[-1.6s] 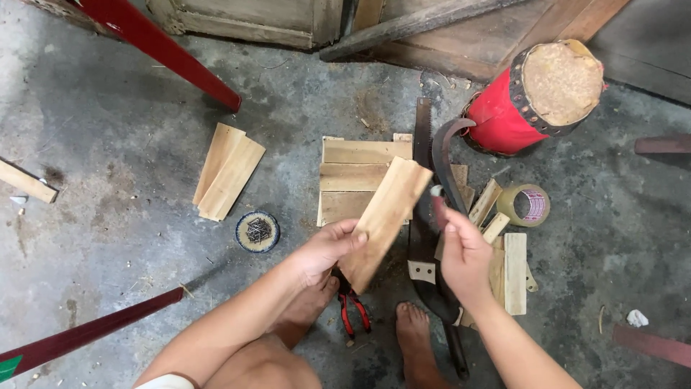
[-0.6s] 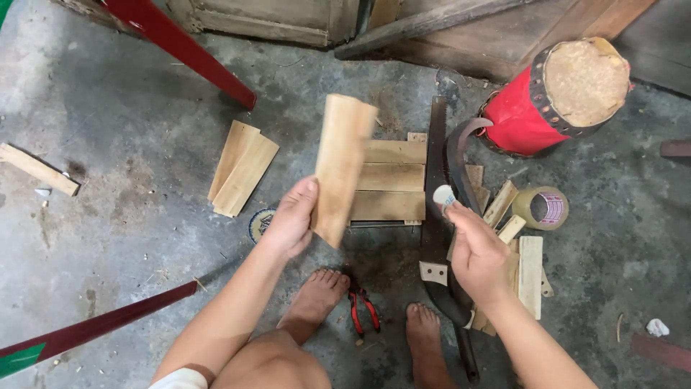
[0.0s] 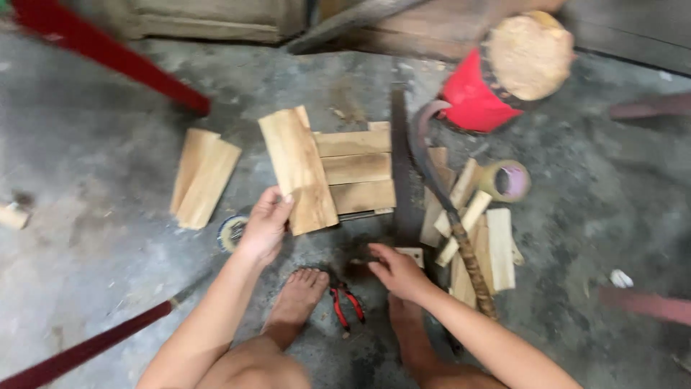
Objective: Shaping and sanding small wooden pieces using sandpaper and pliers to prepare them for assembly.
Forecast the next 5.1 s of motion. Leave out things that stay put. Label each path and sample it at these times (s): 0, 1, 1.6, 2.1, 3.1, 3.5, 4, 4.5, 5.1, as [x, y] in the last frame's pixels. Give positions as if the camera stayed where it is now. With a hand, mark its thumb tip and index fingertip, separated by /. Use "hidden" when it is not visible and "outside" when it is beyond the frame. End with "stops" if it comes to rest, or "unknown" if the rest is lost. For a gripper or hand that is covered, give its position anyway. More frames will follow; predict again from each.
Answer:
tan wooden slat: [299, 170] [467, 208] [451, 175] [419, 175] [417, 175] [403, 177] [410, 184] [430, 226] [447, 244]
pale whitish wooden slat: [500, 249] [512, 244] [558, 184] [458, 181] [463, 178] [443, 178] [455, 189] [487, 230] [494, 245]
piece of sandpaper: [369, 260] [365, 291] stops
left hand: [290, 195]/[291, 189] [333, 230]/[336, 230] [364, 207]/[373, 196] [366, 220]/[374, 204] [375, 236]/[377, 209] [375, 233]/[373, 207] [376, 247]/[379, 218] [374, 264]/[385, 245] [363, 258]/[377, 243]
right hand: [377, 259]/[372, 244] [491, 272]/[519, 260] [462, 244]/[459, 217] [398, 244]/[404, 234] [393, 241]/[408, 248] [393, 235]/[404, 247] [390, 241]/[395, 235] [446, 233]/[441, 206] [430, 276]/[428, 246]

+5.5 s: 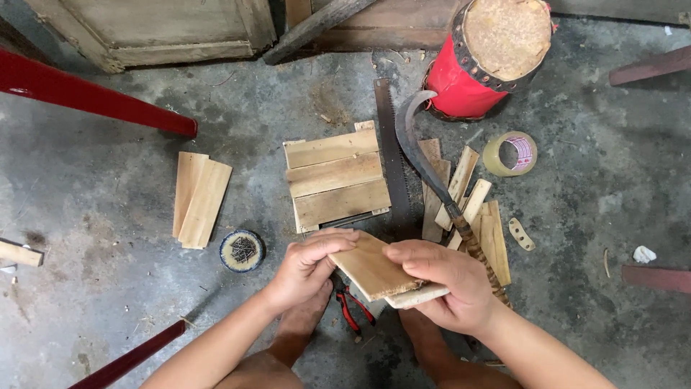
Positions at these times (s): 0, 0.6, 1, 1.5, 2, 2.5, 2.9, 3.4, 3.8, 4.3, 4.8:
tan wooden slat: [373, 266] [320, 199] [332, 187] [313, 189] stops
pale whitish wooden slat: [417, 296] [397, 218] [429, 218] [416, 202] [332, 209] [305, 217] [292, 219] [299, 225] [313, 246] [312, 253] [321, 251]
red-handled pliers: [351, 306] [351, 306] [351, 306] [351, 306] [351, 306] [350, 302] [356, 310] [411, 252] [396, 225] [384, 227] [385, 217]
left hand: [344, 254]/[354, 243] [308, 225]/[309, 212] [317, 235]/[323, 210] [260, 234]/[256, 221] [316, 224]/[315, 219] [304, 223]/[306, 221] [289, 229]/[291, 217] [293, 243]/[301, 217] [306, 260]/[320, 236] [309, 263]/[324, 238] [316, 249]/[334, 232]
right hand: [404, 300]/[406, 265] [442, 234]/[455, 232] [457, 241]/[470, 237] [453, 268]/[463, 242] [399, 211]/[390, 198] [342, 340]/[366, 339] [361, 337]/[373, 337] [430, 308]/[424, 309] [399, 275]/[416, 275] [395, 282]/[407, 276] [394, 245]/[403, 205]

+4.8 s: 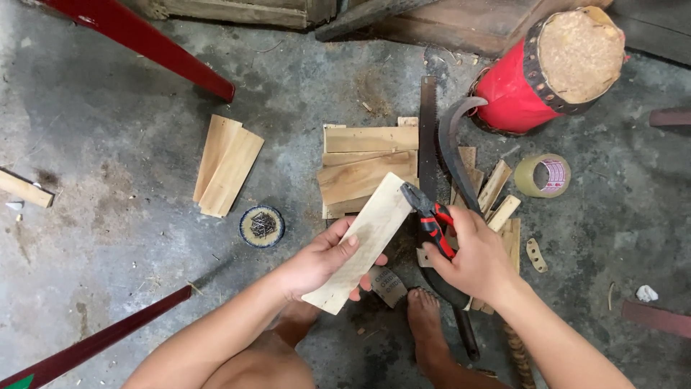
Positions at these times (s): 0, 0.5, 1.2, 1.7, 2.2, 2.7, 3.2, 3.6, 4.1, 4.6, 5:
tan wooden slat: [358, 178] [358, 178] [358, 178] [358, 178] [358, 178] [358, 178] [358, 178] [376, 175] [413, 183] [407, 172] [401, 175]
pale whitish wooden slat: [361, 242] [365, 243] [198, 167] [180, 170] [267, 193] [323, 207] [415, 230] [439, 223] [446, 190] [431, 187] [425, 193]
red-handled pliers: [429, 218] [433, 217] [363, 233] [289, 242] [330, 245] [397, 310] [388, 309] stops
left hand: [357, 239]/[375, 225] [362, 242]/[380, 228] [190, 173]/[197, 155] [176, 173]/[185, 159] [233, 184]/[293, 185] [311, 211]/[335, 205] [383, 234]/[374, 231] [345, 195]/[341, 172] [387, 211]/[397, 212] [392, 217]/[401, 214] [392, 239]/[395, 217]
right hand: [429, 248]/[444, 209] [432, 240]/[444, 210] [373, 266]/[371, 226] [298, 264]/[297, 246] [336, 272]/[335, 250] [401, 336]/[397, 315] [419, 244]/[415, 235] [445, 236]/[442, 228] [450, 209]/[445, 199] [440, 201]/[433, 197] [432, 208]/[432, 206]

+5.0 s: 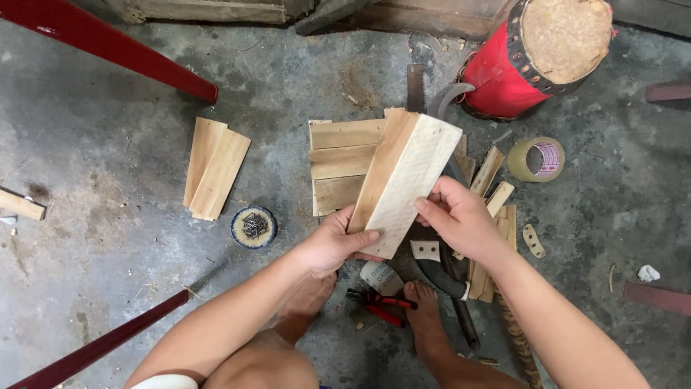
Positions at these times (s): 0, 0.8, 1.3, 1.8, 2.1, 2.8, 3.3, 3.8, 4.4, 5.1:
tan wooden slat: [382, 170] [378, 181] [380, 183] [381, 207] [376, 218] [369, 230] [362, 246] [381, 238] stops
pale whitish wooden slat: [410, 186] [407, 195] [407, 199] [409, 218] [409, 223] [403, 238] [394, 245] [419, 228] [427, 243] [426, 240]
left hand: [380, 235]/[383, 212] [376, 247]/[381, 222] [378, 252]/[386, 225] [378, 262]/[380, 226] [380, 263]/[381, 234] [376, 277]/[383, 246] [371, 286]/[381, 264] [352, 256]/[369, 219] [344, 235]/[356, 210] [346, 238]/[355, 211]
right hand: [417, 201]/[418, 200] [419, 192]/[414, 187] [419, 193]/[412, 189] [449, 191]/[434, 172] [446, 212]/[439, 187] [435, 224]/[428, 200] [419, 238]/[411, 213] [400, 274]/[424, 183] [391, 296]/[414, 199] [394, 294]/[414, 195]

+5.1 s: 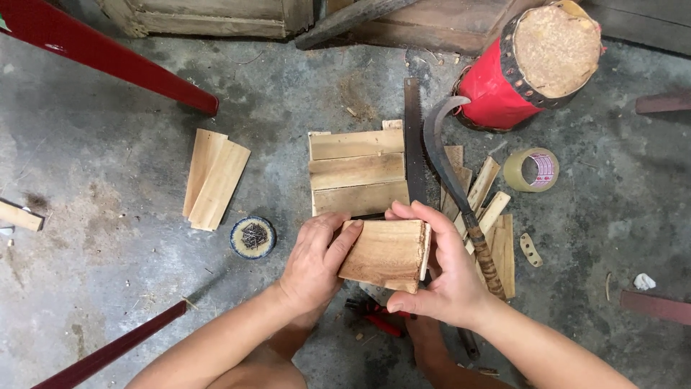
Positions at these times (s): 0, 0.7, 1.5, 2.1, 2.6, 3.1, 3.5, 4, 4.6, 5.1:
tan wooden slat: [382, 253] [361, 232] [363, 220] [366, 212] [377, 156] [389, 162] [381, 155] [350, 162] [343, 166] [340, 166]
pale whitish wooden slat: [425, 251] [376, 253] [377, 239] [385, 228] [384, 166] [394, 169] [397, 166] [355, 165] [346, 170] [344, 169]
long-handled sickle: [470, 219] [470, 219] [470, 219] [470, 219] [470, 219] [470, 219] [470, 219] [472, 223] [425, 226] [412, 222]
left hand: [346, 248]/[355, 222] [370, 266]/[385, 260] [355, 228]/[386, 246] [367, 236]/[375, 222] [363, 168]/[363, 145] [373, 168]/[381, 154] [376, 187]/[367, 158] [319, 184]/[321, 178] [313, 187]/[313, 182] [312, 188]/[310, 182]
right hand: [395, 306]/[413, 207] [405, 216]/[408, 194] [402, 204]/[403, 181] [410, 203]/[410, 179] [389, 167]/[394, 149] [399, 172]/[401, 156] [418, 167]/[420, 146] [463, 248]/[480, 232] [414, 242]/[418, 247] [399, 237]/[404, 242]

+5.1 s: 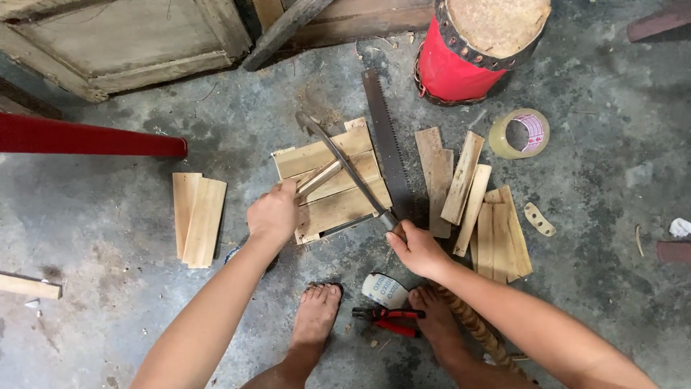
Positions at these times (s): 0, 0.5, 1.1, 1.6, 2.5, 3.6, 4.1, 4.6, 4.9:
tan wooden slat: [315, 177] [309, 180] [306, 178] [304, 171] [263, 197] [319, 256] [278, 260] [299, 252] [310, 248]
pale whitish wooden slat: [320, 179] [313, 184] [312, 181] [309, 172] [282, 209] [305, 253] [267, 262] [285, 254] [290, 241]
long-handled sickle: [390, 221] [383, 223] [381, 221] [378, 212] [452, 207] [436, 208] stops
left hand: [292, 206]/[289, 201] [293, 208]/[287, 204] [293, 206]/[288, 203] [290, 205]/[285, 202] [279, 226]/[270, 216] [303, 258]/[308, 221] [246, 234]/[304, 263] [291, 262]/[316, 229] [280, 236]/[312, 234]
right hand: [389, 236]/[398, 239] [384, 237]/[392, 242] [381, 234]/[392, 239] [381, 228]/[394, 232] [455, 223]/[472, 216] [347, 169]/[354, 169] [329, 259]/[335, 241] [285, 242]/[317, 179] [297, 225]/[322, 174]

